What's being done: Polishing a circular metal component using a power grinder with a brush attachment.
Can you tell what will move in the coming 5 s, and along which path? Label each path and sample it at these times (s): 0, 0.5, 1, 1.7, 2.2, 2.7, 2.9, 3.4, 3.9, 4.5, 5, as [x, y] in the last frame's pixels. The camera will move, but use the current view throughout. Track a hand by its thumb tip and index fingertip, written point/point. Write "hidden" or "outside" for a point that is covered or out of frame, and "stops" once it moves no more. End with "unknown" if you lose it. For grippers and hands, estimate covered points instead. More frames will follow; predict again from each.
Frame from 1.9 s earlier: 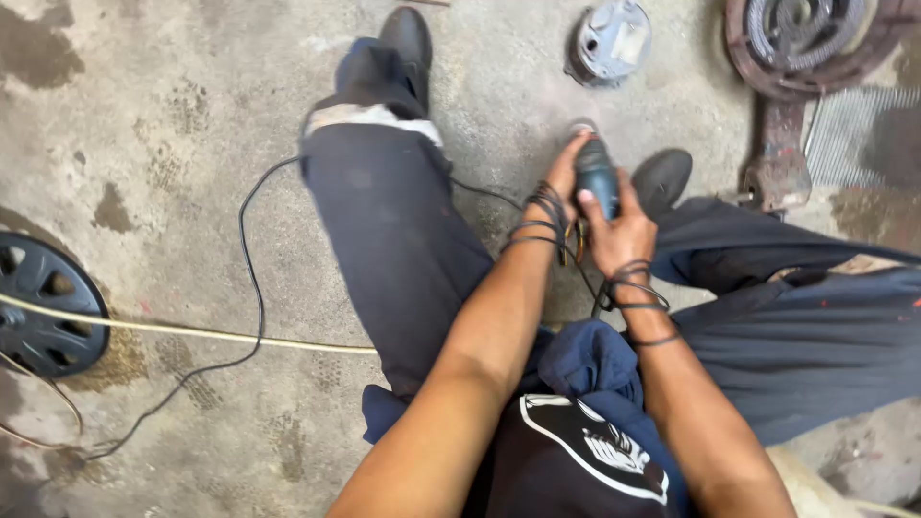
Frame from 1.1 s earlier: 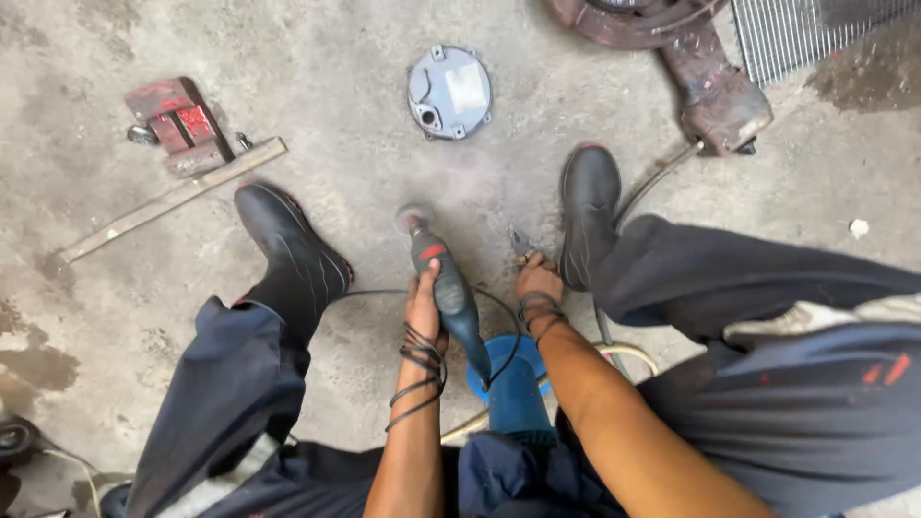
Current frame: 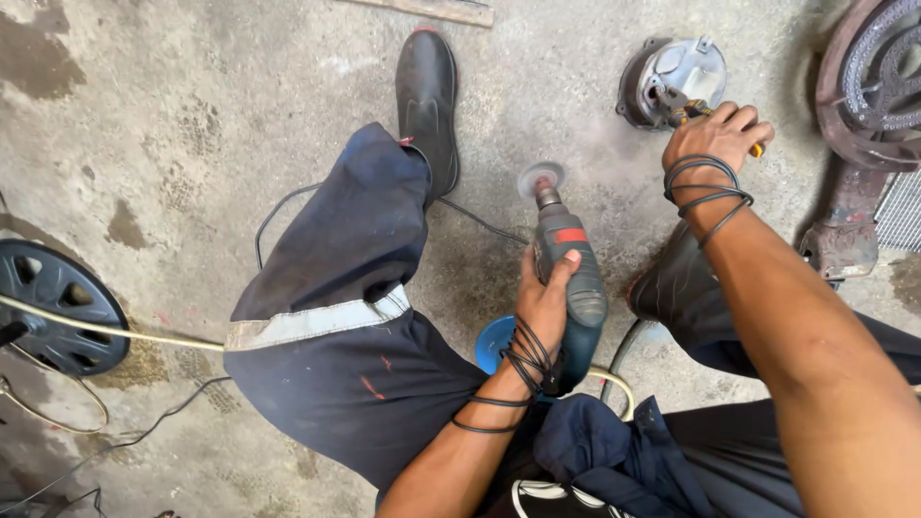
blue-grey power drill with wire brush: [570, 266] [556, 268] [569, 256] [637, 236] [630, 228] [642, 226] [644, 226] [651, 226] [649, 220] [659, 221] [665, 216]
yellow-handled pliers: [698, 114] [637, 154] [568, 313] stops
round silver metal component: [675, 83] [622, 123] [637, 128] stops
left hand: [570, 260]/[544, 240] [569, 245]/[526, 241] [583, 240]/[541, 237] [636, 224]/[610, 224] [627, 212]/[612, 209] [635, 209]/[626, 203] [637, 214]/[630, 205] [644, 217]/[639, 210] [635, 207]/[633, 201] [649, 207]/[642, 204] [654, 200]/[637, 207]
right hand: [702, 132]/[717, 145] [654, 173]/[661, 173] [602, 252]/[600, 260] [617, 241]/[639, 243] [615, 239]/[646, 238] [625, 237]/[657, 235] [628, 236]/[660, 235] [635, 236]/[665, 237] [634, 235]/[660, 237] [642, 233]/[670, 235] [647, 233]/[675, 235]

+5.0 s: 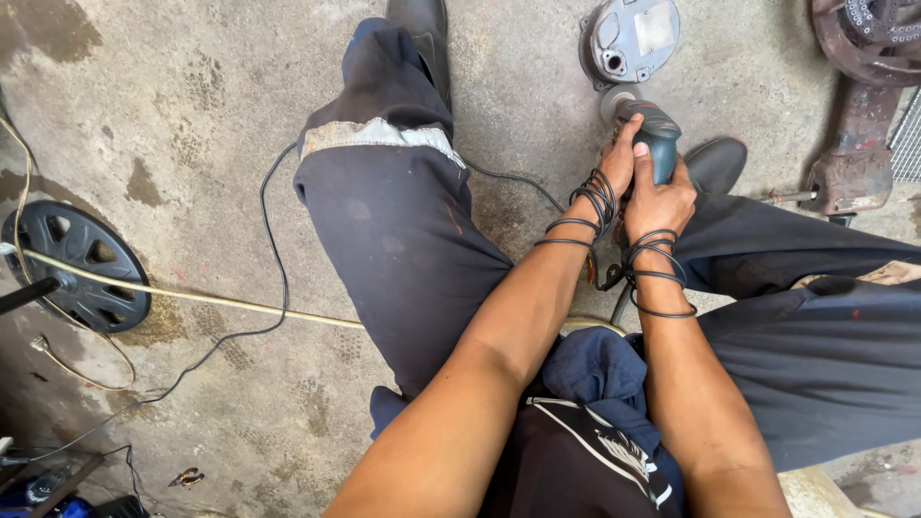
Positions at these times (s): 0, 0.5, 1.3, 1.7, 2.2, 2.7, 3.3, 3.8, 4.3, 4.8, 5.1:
blue-grey power drill with wire brush: [656, 131] [645, 133] [656, 134] [658, 134] [644, 137] [634, 131] [651, 128] [661, 123] [656, 126] [633, 129] [651, 123]
left hand: [644, 114]/[631, 134] [637, 108]/[614, 134] [646, 114]/[627, 143] [644, 120]/[631, 148] [630, 122]/[621, 154] [617, 116]/[606, 159] [637, 110]/[626, 150] [645, 111]/[636, 146] [642, 113]/[633, 147] [620, 109]/[612, 150] [642, 106]/[632, 145]
right hand: [638, 142]/[667, 149] [630, 145]/[659, 154] [638, 148]/[668, 155] [638, 150]/[673, 159] [625, 148]/[657, 157] [627, 148]/[649, 163] [641, 144]/[663, 157] [655, 141]/[668, 157] [649, 142]/[662, 161] [622, 140]/[644, 152] [633, 139]/[658, 149]

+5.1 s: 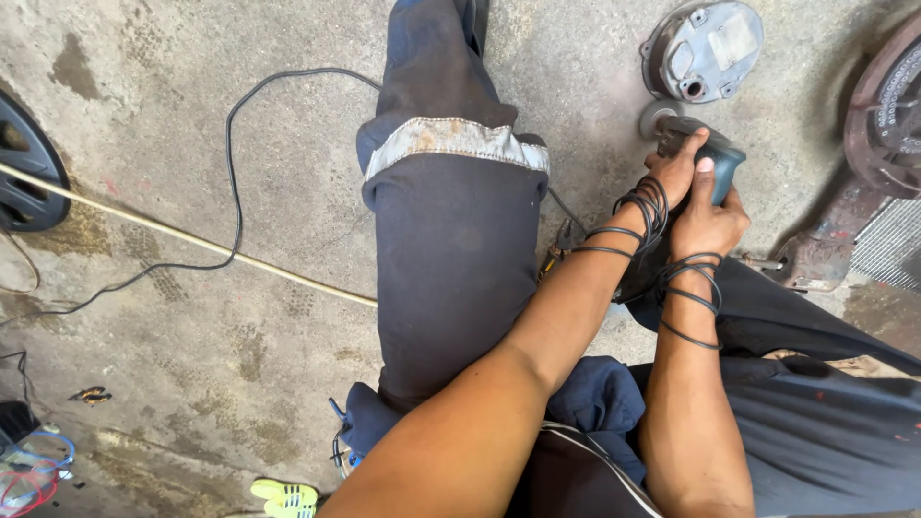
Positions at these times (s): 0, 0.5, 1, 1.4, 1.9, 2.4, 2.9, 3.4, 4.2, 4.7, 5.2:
blue-grey power drill with wire brush: [711, 147] [724, 149] [710, 147] [699, 145] [719, 152] [722, 148] [701, 144] [714, 140] [705, 136] [726, 122] [670, 157]
left hand: [710, 127]/[671, 160] [726, 133]/[677, 161] [715, 124]/[671, 159] [698, 124]/[657, 158] [721, 133]/[676, 162] [724, 132]/[673, 157] [701, 120]/[658, 152] [715, 121]/[664, 149] [723, 101]/[672, 129] [751, 88]/[702, 111] [653, 125]/[648, 144]
right hand: [701, 160]/[712, 175] [717, 165]/[724, 178] [704, 162]/[711, 178] [694, 159]/[703, 173] [715, 168]/[720, 181] [715, 164]/[720, 178] [693, 158]/[703, 171] [706, 155]/[717, 170] [696, 141]/[709, 157] [724, 125]/[733, 142] [679, 162]/[690, 175]

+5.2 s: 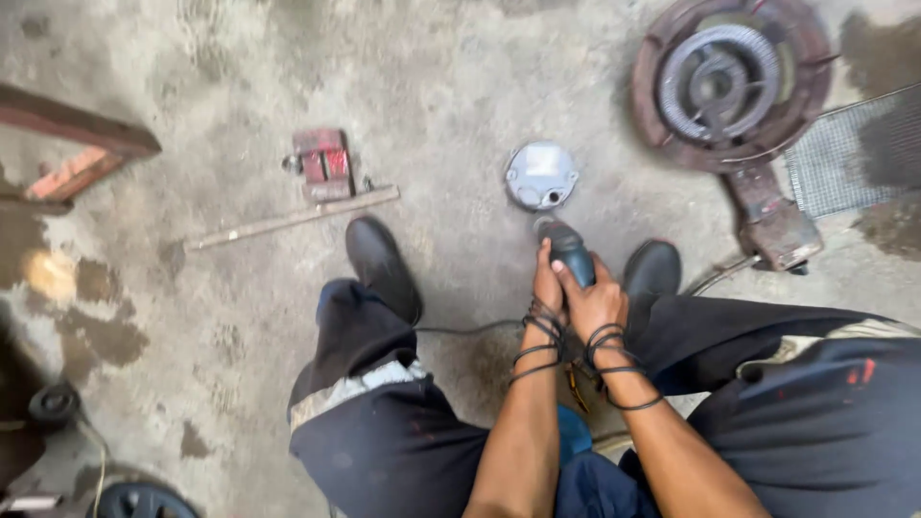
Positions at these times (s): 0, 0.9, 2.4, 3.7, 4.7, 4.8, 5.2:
blue-grey power drill with wire brush: [568, 250] [574, 250] [476, 343] [448, 329] [533, 318] [534, 318] [524, 318]
yellow-handled pliers: [576, 383] [576, 383] [571, 241] [552, 243] [631, 354] stops
round silver metal component: [541, 176] [541, 176] [541, 176] [507, 215] [516, 236] stops
left hand: [545, 235]/[561, 242] [551, 232]/[569, 239] [453, 317]/[494, 328] [424, 315]/[463, 311] [512, 296]/[525, 310] [512, 297]/[527, 314] [499, 297]/[523, 312]
right hand: [556, 263]/[588, 256] [565, 276]/[598, 256] [561, 257]/[577, 263] [554, 245]/[572, 258] [526, 335]/[560, 317] [527, 335]/[565, 316] [518, 332]/[550, 327]

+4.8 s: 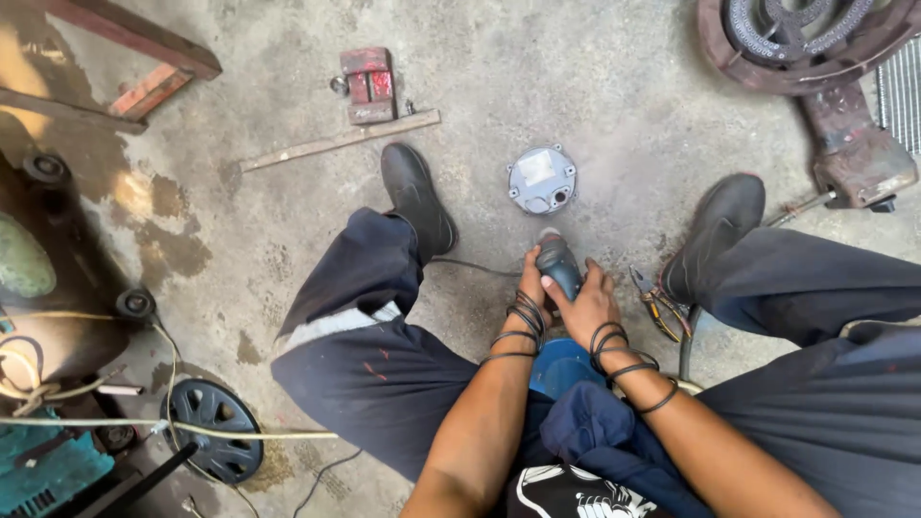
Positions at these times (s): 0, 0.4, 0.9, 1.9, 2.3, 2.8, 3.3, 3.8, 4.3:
blue-grey power drill with wire brush: [558, 265] [550, 265] [548, 256] [539, 253] stops
left hand: [538, 244]/[555, 262] [526, 244]/[552, 260] [520, 239]/[548, 255] [511, 234]/[541, 250] stops
right hand: [546, 280]/[589, 263] [538, 277]/[574, 274] [539, 269]/[567, 252] stops

